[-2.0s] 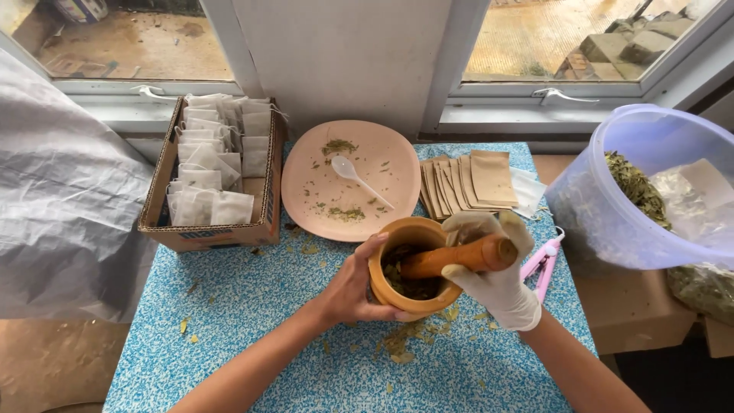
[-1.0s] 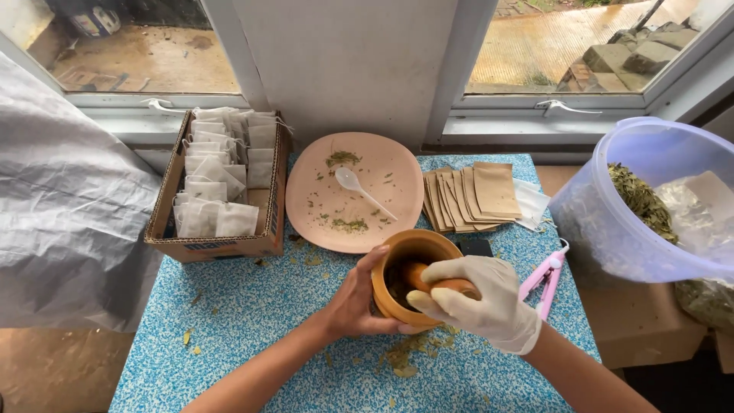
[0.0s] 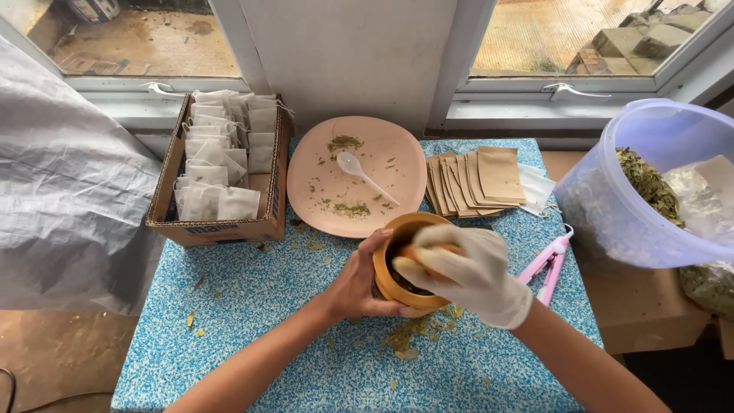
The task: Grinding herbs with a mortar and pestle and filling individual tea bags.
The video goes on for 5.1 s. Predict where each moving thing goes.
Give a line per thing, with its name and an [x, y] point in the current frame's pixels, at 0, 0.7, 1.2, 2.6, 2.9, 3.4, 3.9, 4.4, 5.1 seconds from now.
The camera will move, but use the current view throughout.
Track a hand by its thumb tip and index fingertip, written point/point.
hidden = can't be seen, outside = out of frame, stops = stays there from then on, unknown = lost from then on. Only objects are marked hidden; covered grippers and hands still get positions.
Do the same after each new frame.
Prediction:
wooden pestle: [431, 257] [431, 248] [438, 265] [429, 259] [435, 256] [436, 248] [451, 278] [429, 285] [441, 266]
left hand: [412, 311]/[393, 226] [410, 308]/[393, 227] [412, 311]/[397, 232] [409, 311]/[392, 241] stops
right hand: [401, 260]/[418, 259] [402, 231]/[415, 222] [394, 256]/[413, 277] [392, 236]/[419, 268] [399, 227]/[429, 256] [405, 222]/[422, 247] [407, 279]/[433, 313] [380, 285]/[406, 313] [426, 242]/[450, 278]

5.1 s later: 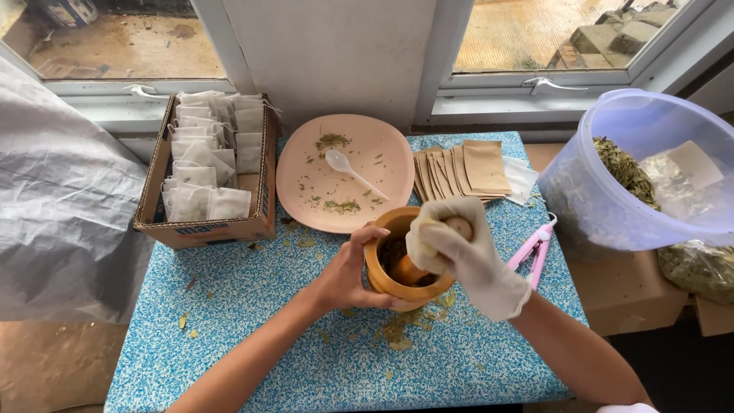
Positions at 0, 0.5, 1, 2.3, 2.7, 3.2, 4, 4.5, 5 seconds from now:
wooden pestle: [430, 251] [427, 241] [432, 232] [426, 242] [427, 242] [439, 245] [432, 267] [412, 283] [421, 287]
right hand: [415, 229]/[439, 263] [410, 198]/[427, 234] [415, 188]/[427, 219] [400, 220]/[416, 246] [412, 195]/[424, 229] [463, 183]/[461, 225] [402, 278]/[426, 305] [375, 325]/[400, 317] [384, 339]/[416, 335]

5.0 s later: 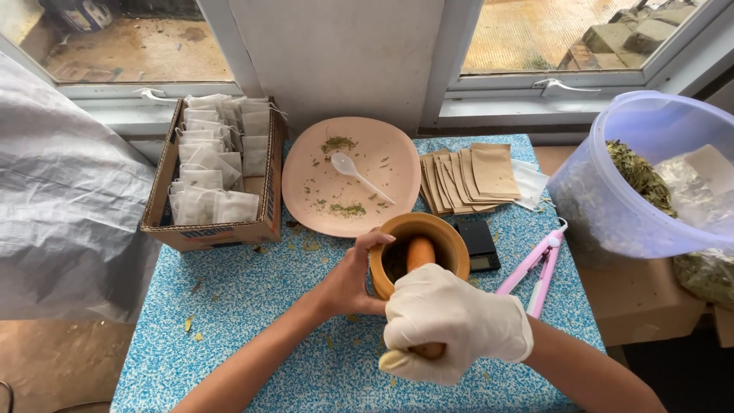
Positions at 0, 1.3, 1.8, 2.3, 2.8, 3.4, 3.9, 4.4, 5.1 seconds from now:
wooden pestle: [423, 298] [446, 252] [431, 255] [439, 257] [428, 275] [445, 254] [431, 249] [433, 274] [442, 270]
right hand: [385, 352]/[418, 348] [435, 249]/[449, 290] [409, 254]/[433, 290] [418, 252]/[436, 290] [392, 278]/[410, 306] [416, 228]/[437, 274] [407, 221]/[429, 265] [425, 287]/[431, 314] [403, 263]/[422, 294]

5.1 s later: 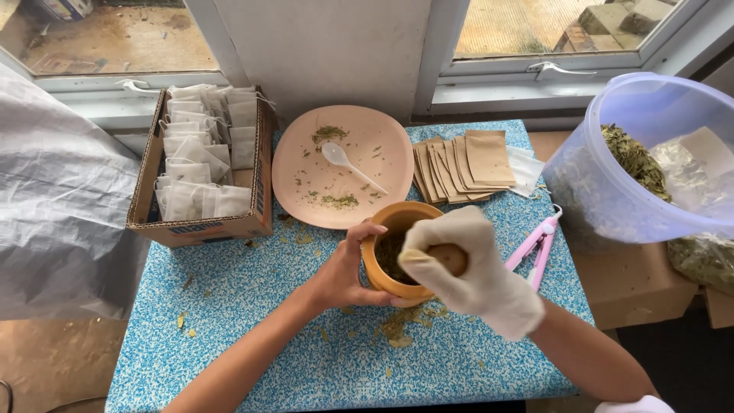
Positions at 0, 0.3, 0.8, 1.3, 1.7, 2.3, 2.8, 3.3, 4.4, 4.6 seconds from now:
wooden pestle: [436, 258] [431, 254] [426, 247] [430, 240] [420, 240] [420, 232] [428, 232] [419, 227] [424, 246] [430, 247]
right hand: [395, 252]/[417, 282] [409, 260]/[421, 285] [417, 245]/[420, 282] [430, 222]/[431, 266] [393, 201]/[401, 234] [392, 199]/[414, 239] [439, 184]/[438, 237] [394, 199]/[410, 234] [440, 215]/[417, 251] [466, 212]/[437, 254]

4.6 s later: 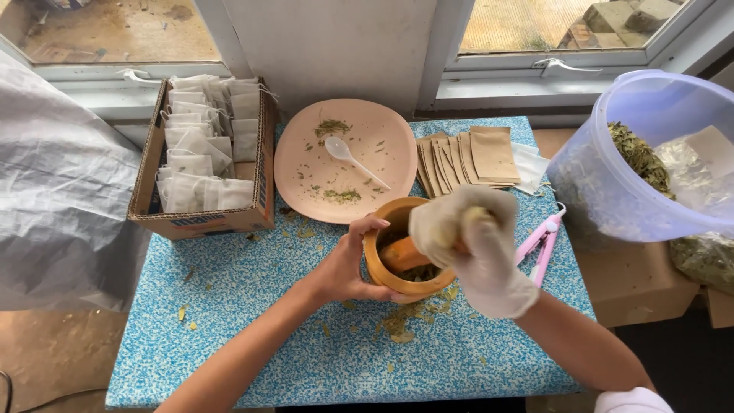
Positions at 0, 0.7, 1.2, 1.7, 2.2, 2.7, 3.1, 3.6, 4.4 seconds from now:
wooden pestle: [438, 241] [442, 235] [420, 234] [423, 232] [426, 241] [427, 237] [414, 252] [432, 246] [446, 249]
right hand: [476, 206]/[444, 249] [488, 186]/[458, 236] [412, 182]/[411, 228] [407, 206]/[423, 246] [397, 232]/[434, 257] [385, 227]/[413, 255] [379, 262]/[413, 284] [389, 247]/[407, 271] [425, 252]/[444, 285]

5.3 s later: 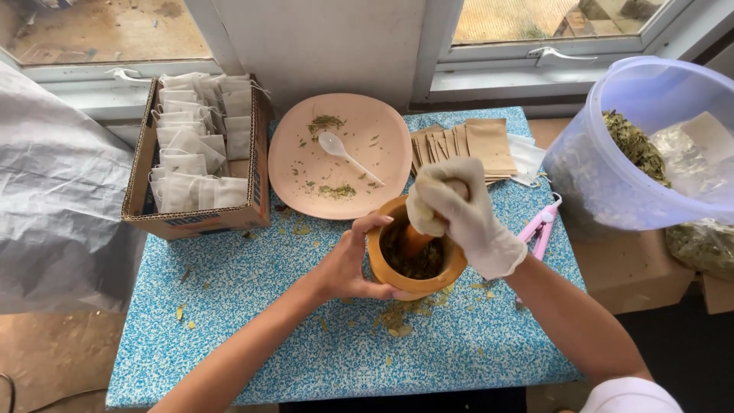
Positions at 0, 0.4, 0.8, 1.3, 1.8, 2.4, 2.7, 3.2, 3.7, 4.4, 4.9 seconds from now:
wooden pestle: [432, 217] [429, 219] [435, 216] [410, 239] [420, 232] [414, 248] [446, 241] [413, 227] [427, 237] [425, 249] [403, 278]
right hand: [413, 183]/[432, 221] [401, 186]/[426, 223] [424, 179]/[445, 223] [361, 242]/[383, 266] [405, 196]/[413, 215] [368, 246]/[393, 265] [405, 243]/[432, 273] [383, 201]/[404, 230] [381, 229]/[408, 254] [390, 268]/[414, 286] [365, 342]/[390, 318]

